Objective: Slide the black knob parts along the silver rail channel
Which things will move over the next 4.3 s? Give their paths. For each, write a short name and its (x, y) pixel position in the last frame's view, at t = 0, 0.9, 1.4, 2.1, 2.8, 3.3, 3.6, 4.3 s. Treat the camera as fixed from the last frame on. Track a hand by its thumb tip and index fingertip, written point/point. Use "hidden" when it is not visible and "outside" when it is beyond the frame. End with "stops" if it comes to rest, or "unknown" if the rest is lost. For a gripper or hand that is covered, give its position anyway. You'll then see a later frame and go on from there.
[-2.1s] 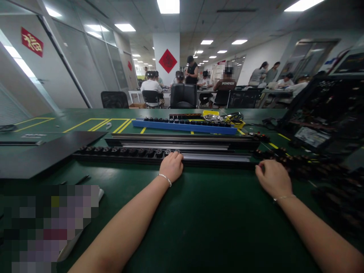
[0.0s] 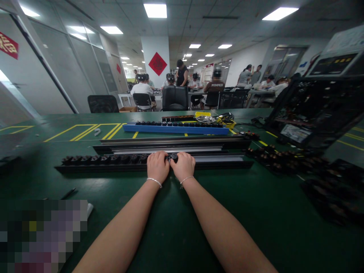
black knob part: (174, 157) (176, 156) (180, 157) (188, 157) (191, 157) (193, 157) (194, 156) (197, 157)
left hand: (166, 160)/(167, 157) (165, 160)/(168, 158) (166, 159)/(168, 157) (180, 169)/(181, 160) stops
right hand: (172, 159)/(175, 158) (175, 159)/(177, 157) (178, 159)/(181, 157) (186, 158)/(188, 156) (190, 158)/(192, 156) (192, 158)/(194, 158) stops

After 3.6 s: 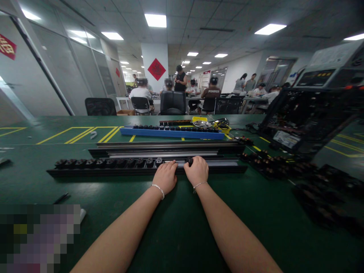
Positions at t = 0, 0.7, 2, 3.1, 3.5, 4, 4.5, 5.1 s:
black knob part: (190, 161) (193, 162) (192, 161) (196, 160) (197, 161) (198, 160) (198, 160) (205, 160)
right hand: (189, 163)/(191, 161) (191, 163)/(192, 162) (190, 163)/(192, 163) (195, 163)/(196, 163) (195, 163)/(197, 163) (196, 163)/(198, 162) (197, 162)/(199, 162) (203, 163)/(204, 164)

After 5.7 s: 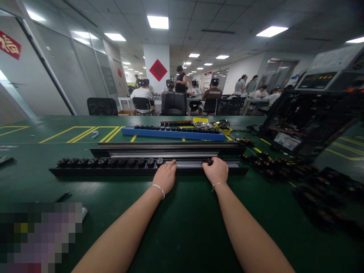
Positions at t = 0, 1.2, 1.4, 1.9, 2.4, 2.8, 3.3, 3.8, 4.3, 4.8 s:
black knob part: (209, 162) (220, 161) (220, 161) (222, 161) (224, 162) (226, 162) (230, 162) (233, 162) (237, 162) (242, 163)
right hand: (208, 164)/(210, 163) (218, 164)/(220, 162) (218, 163)/(220, 163) (220, 163)/(222, 163) (221, 164)/(222, 163) (224, 164)/(224, 162) (227, 164)/(229, 161) (231, 164)/(232, 161) (233, 164)/(235, 162) (238, 164)/(242, 161)

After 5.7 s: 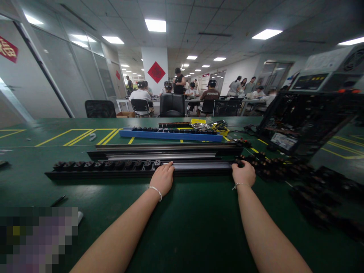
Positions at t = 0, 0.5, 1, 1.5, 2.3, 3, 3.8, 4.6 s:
black knob part: (241, 164) (245, 164) (247, 164) (247, 164) (259, 170) (279, 182) hidden hidden
left hand: (171, 173)/(175, 169) (171, 174)/(174, 169) (171, 173)/(175, 170) (171, 174)/(175, 170) (171, 174)/(174, 169) (171, 174)/(175, 169) (158, 174)/(157, 168) (151, 170)/(153, 169)
right hand: (236, 164)/(240, 162) (241, 164)/(244, 162) (243, 165)/(245, 162) (243, 165)/(245, 162) (254, 170)/(257, 168) (278, 184)/(280, 179) (214, 174)/(212, 166) (157, 166)/(159, 164)

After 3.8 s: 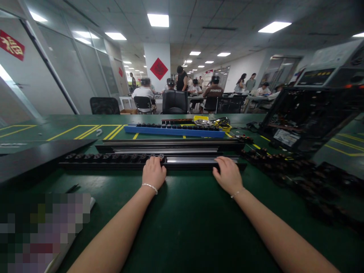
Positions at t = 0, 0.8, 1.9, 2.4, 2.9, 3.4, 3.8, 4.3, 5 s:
black knob part: (162, 158) (163, 158) (169, 158) (171, 158) (174, 157) (177, 158) (181, 158) (185, 158) (188, 158)
left hand: (162, 166)/(161, 161) (155, 163)/(157, 162) stops
right hand: (216, 168)/(214, 160) (161, 159)/(163, 158) (168, 159)/(170, 158) (171, 159)/(173, 158) (173, 159)/(176, 157) (176, 160)/(178, 157) (179, 160)/(182, 157) (184, 159)/(186, 158) (187, 159)/(188, 157)

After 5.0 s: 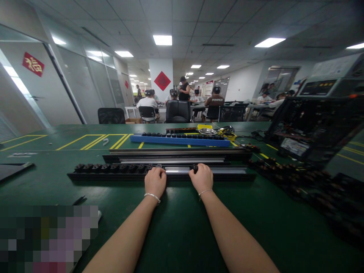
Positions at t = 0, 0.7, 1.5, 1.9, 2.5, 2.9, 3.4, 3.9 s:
black knob part: (195, 168) (199, 169) (203, 168) (204, 168) (205, 168) (207, 168) (209, 168) (212, 168)
right hand: (194, 170)/(195, 167) (198, 170)/(199, 168) (201, 170)/(203, 167) (202, 169)/(203, 167) (203, 170)/(205, 167) (206, 170)/(208, 167) (207, 170)/(209, 168) (211, 170)/(212, 168)

